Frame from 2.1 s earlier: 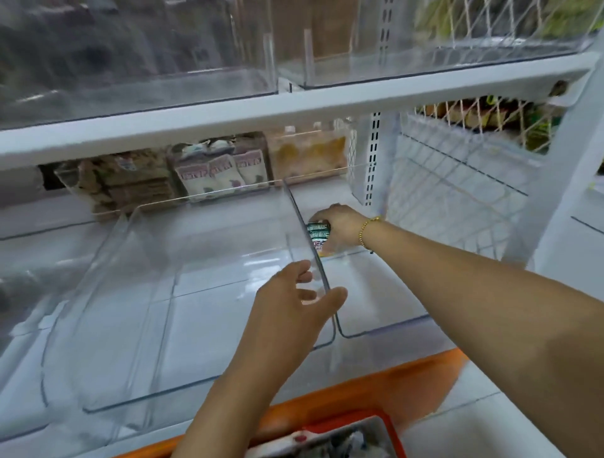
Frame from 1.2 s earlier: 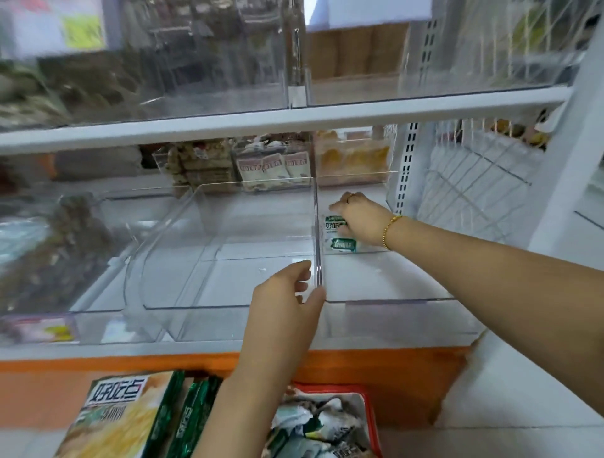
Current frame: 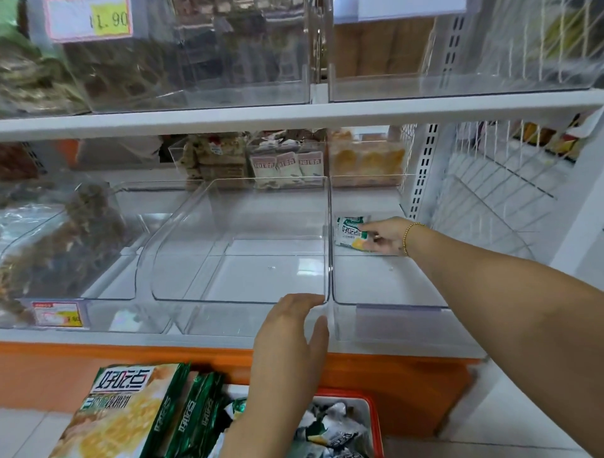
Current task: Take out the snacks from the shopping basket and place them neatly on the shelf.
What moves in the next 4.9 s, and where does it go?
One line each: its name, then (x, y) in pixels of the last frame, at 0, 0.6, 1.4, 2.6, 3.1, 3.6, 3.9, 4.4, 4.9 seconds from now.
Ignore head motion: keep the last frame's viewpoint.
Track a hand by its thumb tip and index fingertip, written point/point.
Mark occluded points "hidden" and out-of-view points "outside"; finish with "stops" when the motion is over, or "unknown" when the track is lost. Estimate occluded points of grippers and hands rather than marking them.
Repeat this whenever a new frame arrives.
small green and white cracker packets: hidden hidden hidden (306, 435) (348, 380) (380, 234) (358, 251) (353, 247) (353, 245)
left hand: (323, 307)/(328, 285) (320, 312)/(325, 285) outside/(293, 454) (265, 409)/(306, 425) (344, 381)/(337, 343) (281, 304)/(276, 264) (287, 308)/(288, 273) (293, 310)/(292, 271) (272, 411)/(266, 414)
right hand: (355, 232)/(361, 236) (355, 237)/(361, 237) outside/(355, 457) outside/(305, 417) (349, 417)/(316, 336) (374, 252)/(384, 235) (353, 265)/(358, 229) (346, 257)/(369, 218) (350, 277)/(381, 293)

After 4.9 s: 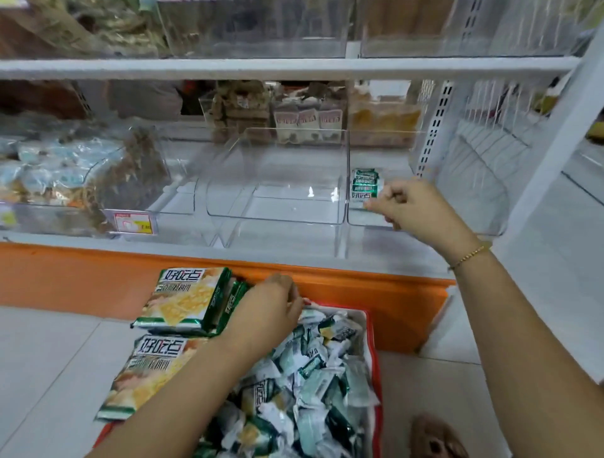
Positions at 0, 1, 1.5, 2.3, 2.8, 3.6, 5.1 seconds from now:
small green and white cracker packets: hidden (359, 345) (365, 333) (364, 234) (382, 199) (365, 208) (371, 211)
left hand: (300, 289)/(295, 294) (326, 393)/(314, 376) (322, 346)/(304, 350) (360, 244)/(358, 232) (324, 236)/(319, 206) (314, 236)/(310, 203) (281, 359)/(310, 339)
right hand: (363, 200)/(385, 212) (363, 358)/(362, 354) (368, 330)/(354, 309) (371, 246)/(351, 229) (379, 209)/(383, 193) (363, 220)/(382, 197) (353, 345)/(351, 344)

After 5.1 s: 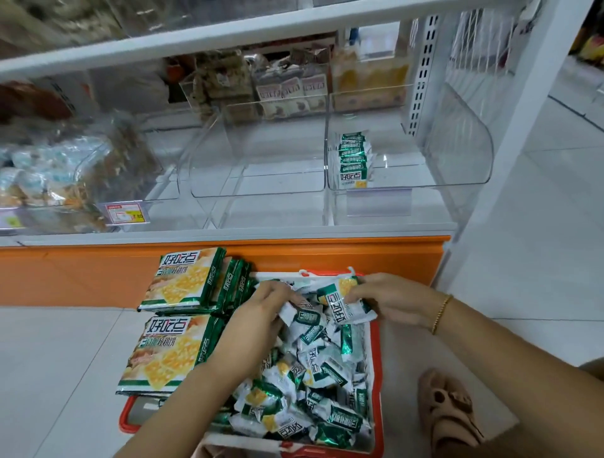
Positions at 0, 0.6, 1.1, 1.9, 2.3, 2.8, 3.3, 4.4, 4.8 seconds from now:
small green and white cracker packets: (344, 300) (323, 257) (324, 262) (339, 211) (375, 144) (352, 179) (352, 184) stops
small green and white cracker packets: hidden hidden hidden hidden hidden hidden hidden (334, 416) (330, 391)
left hand: (275, 321)/(300, 300) (279, 283)/(296, 254) (303, 275)/(310, 265) (345, 230)/(332, 202) (315, 181)/(304, 155) (305, 195)/(303, 170) (300, 213)/(302, 192) (297, 363)/(275, 375) (298, 361)/(283, 363)
right hand: (341, 302)/(340, 302) (333, 257)/(318, 258) (333, 245)/(313, 255) (343, 222)/(336, 198) (369, 151)/(372, 139) (354, 195)/(359, 169) (353, 193)/(357, 162) (343, 439)/(355, 403) (334, 393)/(351, 383)

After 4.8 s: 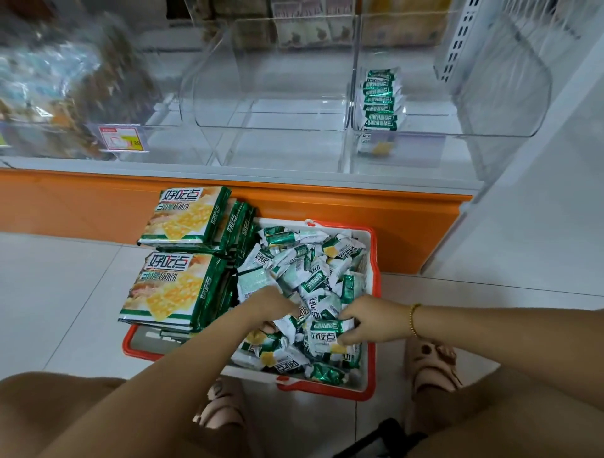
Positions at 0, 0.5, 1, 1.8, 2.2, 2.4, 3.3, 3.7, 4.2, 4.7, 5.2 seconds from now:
small green and white cracker packets: (329, 337) (334, 243) (326, 202) (397, 50) (401, 124) (392, 146) (376, 155) stops
left hand: (300, 308)/(284, 308) (317, 284)/(307, 277) (338, 191)/(334, 208) (361, 119)/(341, 76) (355, 136)/(349, 94) (355, 139)/(350, 96) (344, 149)/(350, 128) (306, 261)/(300, 267) (311, 309)/(306, 306) (317, 316)/(303, 304) (313, 304)/(288, 294)
right hand: (333, 340)/(349, 332) (344, 254)/(332, 258) (335, 215)/(351, 235) (405, 60)/(408, 37) (404, 134)/(391, 111) (409, 142)/(385, 131) (400, 97)/(419, 108) (332, 233)/(350, 238) (316, 324)/(339, 304) (344, 306)/(334, 293) (345, 282)/(339, 271)

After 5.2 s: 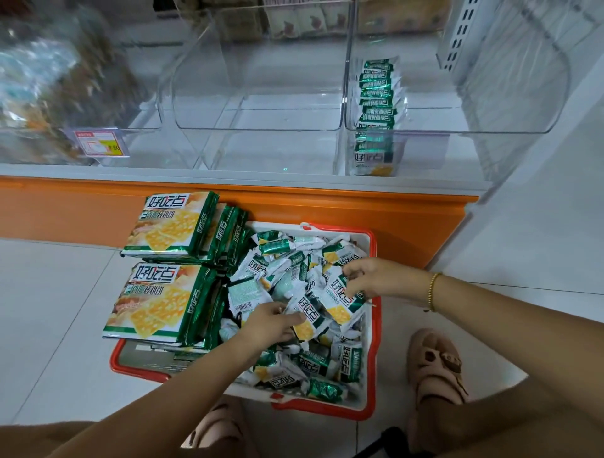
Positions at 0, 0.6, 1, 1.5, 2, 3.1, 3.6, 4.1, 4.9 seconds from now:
small green and white cracker packets: (342, 298) (322, 258) (343, 164) (432, 47) (419, 78) (412, 79) stops
small green and white cracker packets: hidden hidden hidden hidden hidden hidden hidden (316, 274) (347, 206)
left hand: (308, 316)/(283, 303) (306, 248)/(318, 261) (338, 146)/(347, 167) (343, 118)/(340, 92) (340, 122)/(350, 101) (280, 273)/(276, 277) (282, 309)/(285, 295) (296, 301)/(293, 290) (299, 250)/(285, 254)
right hand: (342, 293)/(337, 279) (321, 249)/(310, 255) (346, 168)/(337, 132) (420, 66)/(437, 45) (419, 89)/(430, 62) (319, 230)/(336, 235) (296, 290)/(324, 259) (307, 289)/(320, 254) (350, 195)/(340, 193)

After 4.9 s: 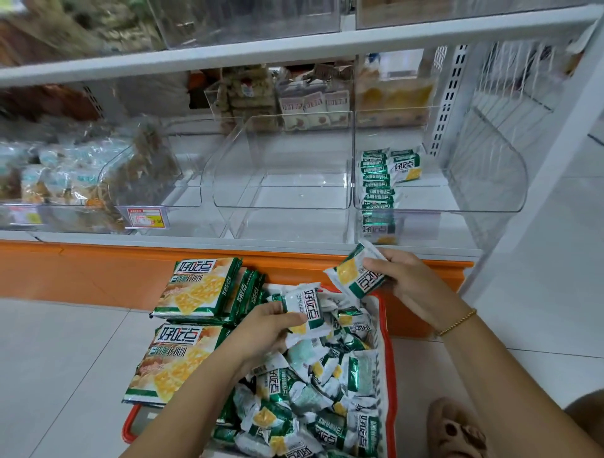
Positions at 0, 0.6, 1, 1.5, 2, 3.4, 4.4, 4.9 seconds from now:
small green and white cracker packets: (358, 272) (340, 278) (365, 209) (422, 173) (408, 178) stops
small green and white cracker packets: hidden hidden hidden hidden hidden (348, 318) (342, 284) (345, 300)
left hand: (318, 312)/(302, 315) (342, 276)/(341, 286) (359, 193)/(370, 207) (358, 210)/(350, 181) (356, 212)/(351, 181) (292, 356)/(293, 328) (328, 302)/(331, 286) (324, 299)/(330, 300)
right hand: (360, 263)/(351, 261) (330, 253)/(337, 218) (359, 214)/(350, 206) (427, 186)/(419, 158) (407, 187)/(407, 148) (351, 330)/(353, 301) (347, 289)/(331, 272) (348, 281)/(341, 281)

